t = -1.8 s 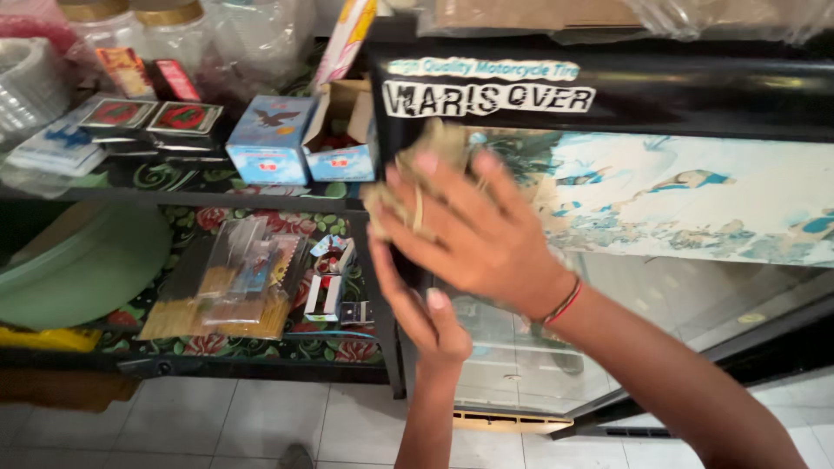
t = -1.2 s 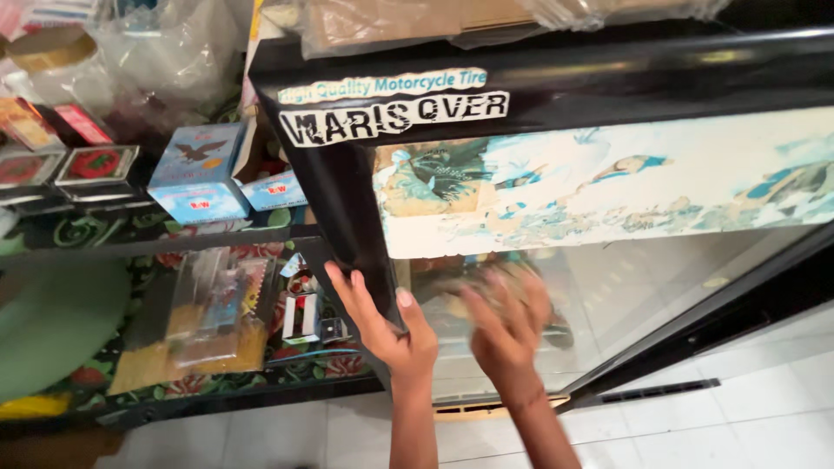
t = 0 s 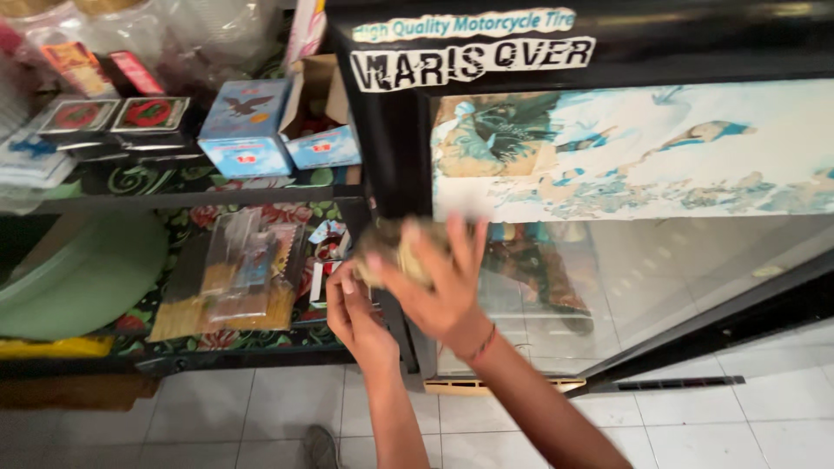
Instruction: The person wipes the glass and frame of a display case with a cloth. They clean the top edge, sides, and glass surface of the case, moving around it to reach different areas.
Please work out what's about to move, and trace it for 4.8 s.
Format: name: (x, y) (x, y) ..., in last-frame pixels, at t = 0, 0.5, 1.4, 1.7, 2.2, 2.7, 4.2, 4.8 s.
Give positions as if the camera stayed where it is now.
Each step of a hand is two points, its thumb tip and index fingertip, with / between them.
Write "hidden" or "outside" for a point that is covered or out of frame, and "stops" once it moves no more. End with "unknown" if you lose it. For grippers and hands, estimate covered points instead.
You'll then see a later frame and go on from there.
beige cleaning cloth: (401, 250) (429, 319) (477, 316) (592, 267) (500, 293) (568, 250) (478, 290) (620, 243)
left hand: (344, 278)/(358, 264) (330, 286)/(335, 261) (463, 296)/(419, 247) (464, 288)/(420, 244) (425, 283)/(404, 252) (401, 320)/(372, 280) (428, 279)/(396, 242) (502, 284)/(485, 249)
right hand: (387, 267)/(374, 260) (424, 341)/(399, 327) (468, 331)/(466, 321) (579, 275)/(608, 261) (504, 304)/(492, 283) (549, 262)/(591, 242) (487, 288)/(493, 273) (564, 269)/(605, 252)

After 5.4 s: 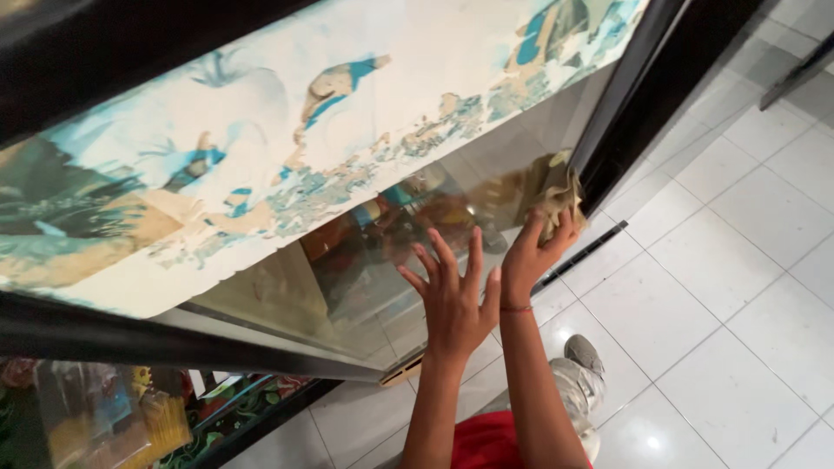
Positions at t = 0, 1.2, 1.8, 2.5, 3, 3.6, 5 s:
beige cleaning cloth: (560, 198) (504, 201) (498, 190) (419, 214) (258, 378) outside outside
left hand: (492, 272)/(470, 232) (399, 278)/(355, 250) (162, 423)/(91, 402) (154, 413)/(152, 387) outside/(32, 458) outside (267, 265)/(103, 162)
right hand: (539, 215)/(562, 204) (471, 233)/(482, 213) (462, 205)/(498, 182) (375, 255)/(380, 207) (248, 413)/(217, 415) outside (222, 158)/(171, 134)

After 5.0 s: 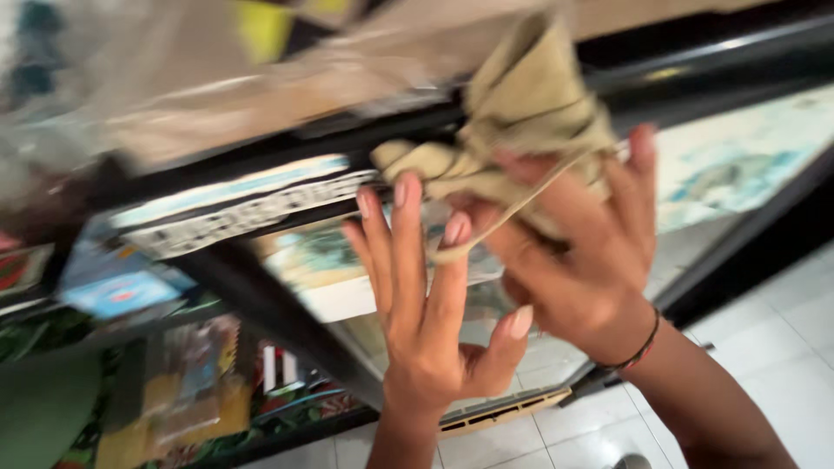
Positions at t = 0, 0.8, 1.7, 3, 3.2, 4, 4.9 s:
beige cleaning cloth: (521, 124) (812, 210) (600, 253) (650, 261) (609, 294) (656, 320) (679, 269)
left hand: (523, 301)/(456, 214) (689, 280)/(681, 237) (437, 360)/(391, 340) (509, 329)/(452, 286) (556, 325)/(492, 280) (591, 321)/(525, 280) (591, 392)/(580, 343)
right hand: (493, 218)/(475, 199) (752, 251)/(800, 211) (553, 291)/(573, 273) (593, 283)/(617, 262) (570, 304)/(600, 278) (643, 325)/(676, 315) (648, 292)/(686, 272)

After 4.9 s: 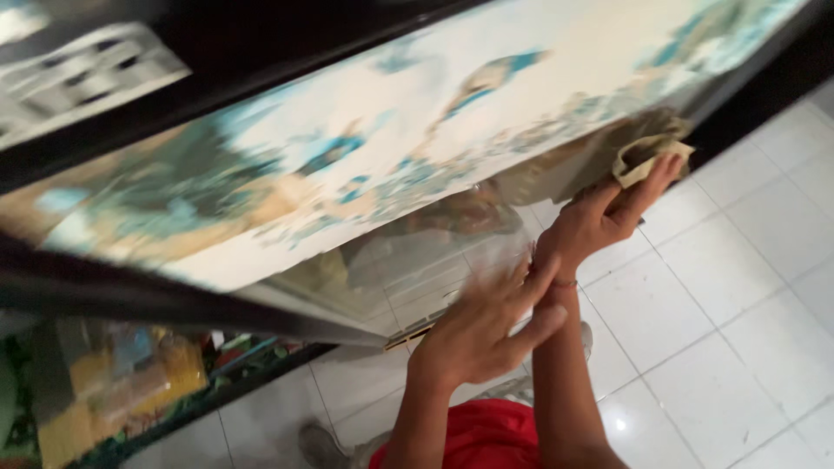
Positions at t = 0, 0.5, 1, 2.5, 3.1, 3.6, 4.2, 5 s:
beige cleaning cloth: (646, 156) (388, 288) (337, 301) outside outside (606, 225) (626, 209) (622, 320)
left hand: (551, 315)/(537, 257) (178, 392)/(125, 350) (139, 397)/(77, 350) outside outside (601, 246)/(586, 177) (561, 272)/(550, 220) (541, 343)/(537, 326)
right hand: (611, 188)/(653, 159) (372, 304)/(379, 296) (345, 323)/(339, 309) outside outside (577, 235)/(611, 210) (602, 214)/(644, 198) (629, 303)/(627, 313)

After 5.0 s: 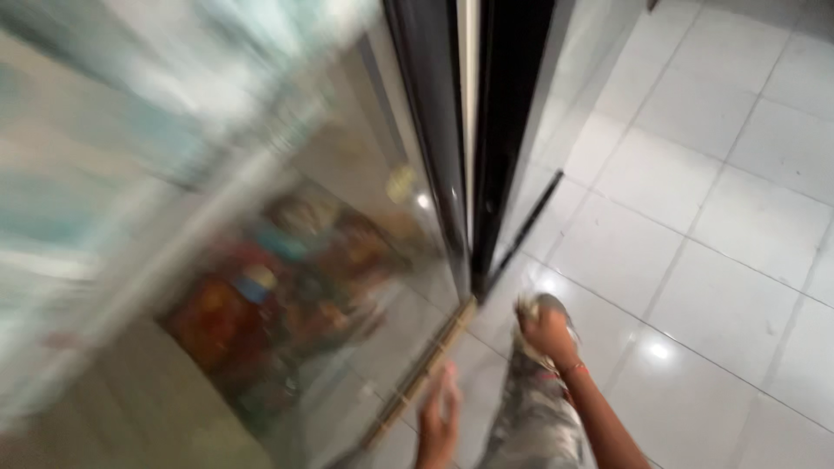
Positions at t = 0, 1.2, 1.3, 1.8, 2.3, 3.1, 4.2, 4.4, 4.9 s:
beige cleaning cloth: (532, 313) (390, 129) (399, 91) (443, 222) (322, 189) (248, 394) outside outside outside
black-framed glass display case door: (248, 261) (248, 261) (248, 261) (248, 261) (248, 261) (248, 261) (277, 268) (297, 283) (339, 328)
left hand: (456, 381)/(451, 360) (340, 302)/(277, 232) (333, 299)/(281, 229) (350, 319)/(324, 266) (255, 373)/(200, 328) outside outside outside outside
right hand: (530, 293)/(534, 303) (384, 140)/(395, 98) (394, 103)/(397, 57) (439, 210)/(422, 208) (304, 210)/(330, 157) (248, 422)/(246, 416) outside outside outside

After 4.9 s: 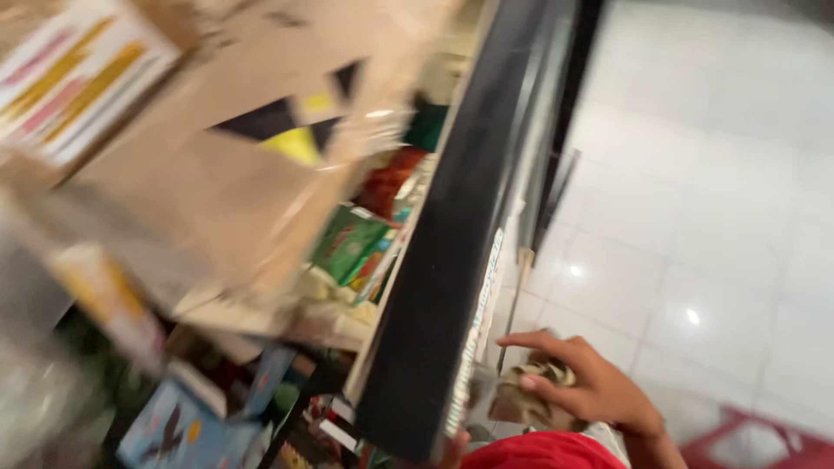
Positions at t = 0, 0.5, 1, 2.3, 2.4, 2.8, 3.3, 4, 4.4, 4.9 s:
beige cleaning cloth: (532, 391) (695, 450) outside outside outside outside outside outside outside outside
black-framed glass display case door: (515, 215) (651, 237) (710, 156) (777, 15) outside outside outside (591, 35) outside outside
left hand: (474, 406)/(443, 365) outside/(671, 393) outside outside outside outside outside outside outside outside
right hand: (519, 381)/(495, 342) (700, 453)/(719, 412) outside outside outside outside outside outside outside outside

